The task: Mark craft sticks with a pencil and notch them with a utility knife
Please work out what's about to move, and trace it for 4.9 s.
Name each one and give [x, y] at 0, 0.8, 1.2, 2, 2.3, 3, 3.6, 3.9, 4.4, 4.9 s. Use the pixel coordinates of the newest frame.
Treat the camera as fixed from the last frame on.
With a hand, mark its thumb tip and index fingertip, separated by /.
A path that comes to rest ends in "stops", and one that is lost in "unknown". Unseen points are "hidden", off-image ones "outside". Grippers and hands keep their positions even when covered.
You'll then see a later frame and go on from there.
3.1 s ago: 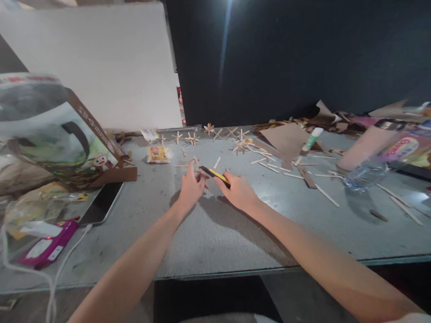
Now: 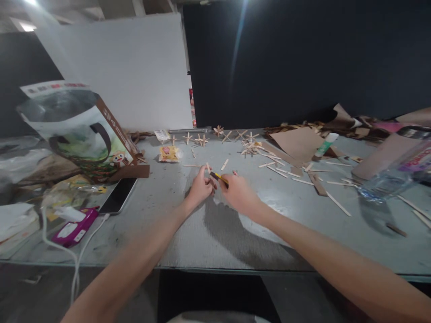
yellow and black utility knife: [220, 179] [221, 176] [220, 176] [223, 177] [222, 178] [222, 178] [225, 176] [229, 174] [244, 159] [253, 156]
wooden craft stick: [209, 170] [210, 170] [209, 169] [207, 167] [206, 165] [205, 169] [208, 169] [186, 165] [226, 169] [237, 178]
left hand: [217, 182]/[213, 171] [217, 182]/[213, 172] [216, 181]/[213, 171] [215, 176]/[211, 163] [213, 174]/[200, 153] [210, 170]/[200, 150] [204, 177]/[215, 160] [189, 169]/[187, 150] [228, 178]/[225, 174] [236, 185]/[235, 182]
right hand: [221, 181]/[221, 189] [221, 179]/[223, 187] [221, 181]/[221, 188] [222, 181]/[216, 182] [222, 182]/[216, 177] [222, 185]/[216, 176] [221, 176]/[220, 186] [229, 175]/[227, 183] [246, 161]/[238, 168] [249, 160]/[250, 172]

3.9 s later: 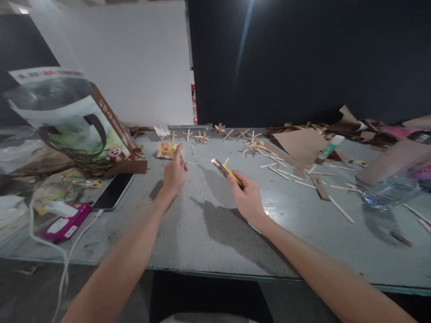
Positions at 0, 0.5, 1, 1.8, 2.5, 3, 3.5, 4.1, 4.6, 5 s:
yellow and black utility knife: [229, 173] [245, 157] [255, 155] [236, 164] [237, 166] [241, 188] [241, 189] [241, 190] [231, 186] [228, 188]
wooden craft stick: [184, 161] [225, 167] [237, 177] [219, 172] [223, 187] [228, 191] stops
left hand: [187, 166]/[186, 146] [227, 177]/[224, 173] [235, 185]/[235, 181] [224, 169]/[218, 169] [226, 191]/[225, 186] [232, 197]/[229, 188] stops
right hand: [228, 174]/[226, 183] [247, 160]/[238, 166] [250, 158]/[250, 171] [228, 172]/[234, 176] [237, 169]/[242, 179] [242, 188]/[235, 191] [243, 189]/[236, 193] [243, 191]/[236, 195] [236, 186]/[242, 195] [234, 181]/[240, 189]

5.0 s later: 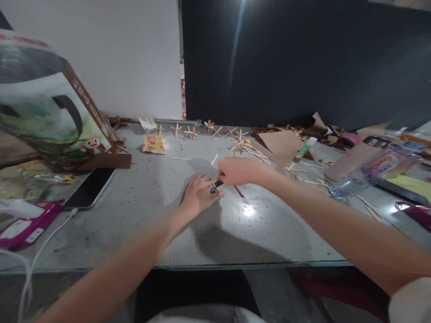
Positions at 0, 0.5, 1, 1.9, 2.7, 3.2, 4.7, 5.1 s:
yellow and black utility knife: [218, 184] [219, 184] [218, 178] [213, 176] [217, 177] [217, 177] hidden [235, 163]
wooden craft stick: [215, 189] [215, 190] [209, 184] [199, 169] [200, 167] [200, 164] [218, 184] [221, 188]
left hand: [222, 194]/[218, 188] [221, 194]/[217, 188] [216, 184]/[210, 167] [203, 175]/[202, 166] [207, 175]/[204, 167] [209, 173]/[204, 163] [215, 192]/[220, 184] [219, 196]/[225, 187]
right hand: [224, 178]/[230, 185] [226, 178]/[227, 184] [218, 175]/[227, 185] [216, 181]/[206, 175] [217, 176]/[212, 177] [217, 173]/[214, 174] unknown

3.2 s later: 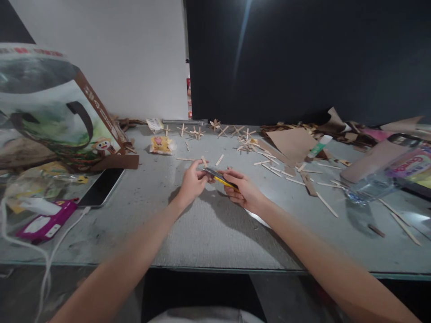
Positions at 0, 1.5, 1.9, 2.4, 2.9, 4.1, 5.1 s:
yellow and black utility knife: [221, 179] hidden [241, 164] [253, 185] [241, 194] [230, 189] [230, 191]
wooden craft stick: [205, 164] [223, 184] [226, 189] [227, 193] [226, 195] [226, 190] [222, 191]
left hand: [214, 173]/[209, 164] [220, 193]/[225, 185] [224, 197]/[231, 188] [231, 201]/[228, 199] [234, 203]/[227, 196] [235, 200]/[225, 191] [233, 198]/[222, 191]

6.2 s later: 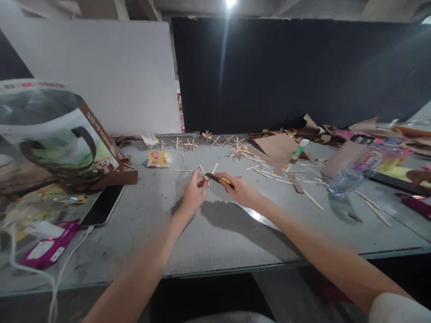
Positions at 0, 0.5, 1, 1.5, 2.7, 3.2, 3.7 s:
yellow and black utility knife: [220, 180] [220, 187] [217, 183] [215, 186] hidden [209, 183] [215, 183]
wooden craft stick: [202, 170] [206, 181] [205, 179] [203, 178] [198, 176] [198, 174] [202, 178]
left hand: [208, 181]/[203, 169] [207, 189]/[210, 180] [213, 187]/[209, 179] [212, 187]/[207, 179] [200, 184]/[202, 175] [202, 183]/[201, 171] [208, 187]/[207, 178]
right hand: [220, 181]/[214, 177] [222, 188]/[212, 185] [219, 185]/[213, 187] [219, 189]/[211, 189] unknown

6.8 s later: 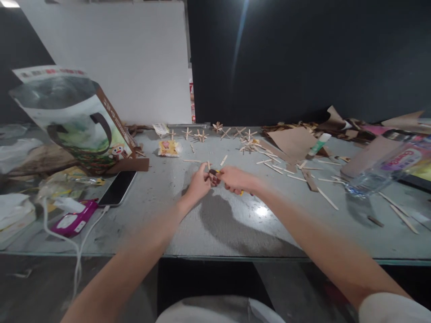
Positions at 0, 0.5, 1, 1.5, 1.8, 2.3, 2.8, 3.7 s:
wooden craft stick: [209, 168] [206, 171] [190, 165] [206, 170] [205, 170] [208, 164] [212, 168] [210, 170]
left hand: [214, 177]/[213, 164] [210, 173]/[210, 158] [195, 163]/[193, 150] [213, 166]/[206, 152] [212, 167]/[206, 151] [214, 169]/[213, 161] [215, 175]/[217, 167] [206, 176]/[216, 163]

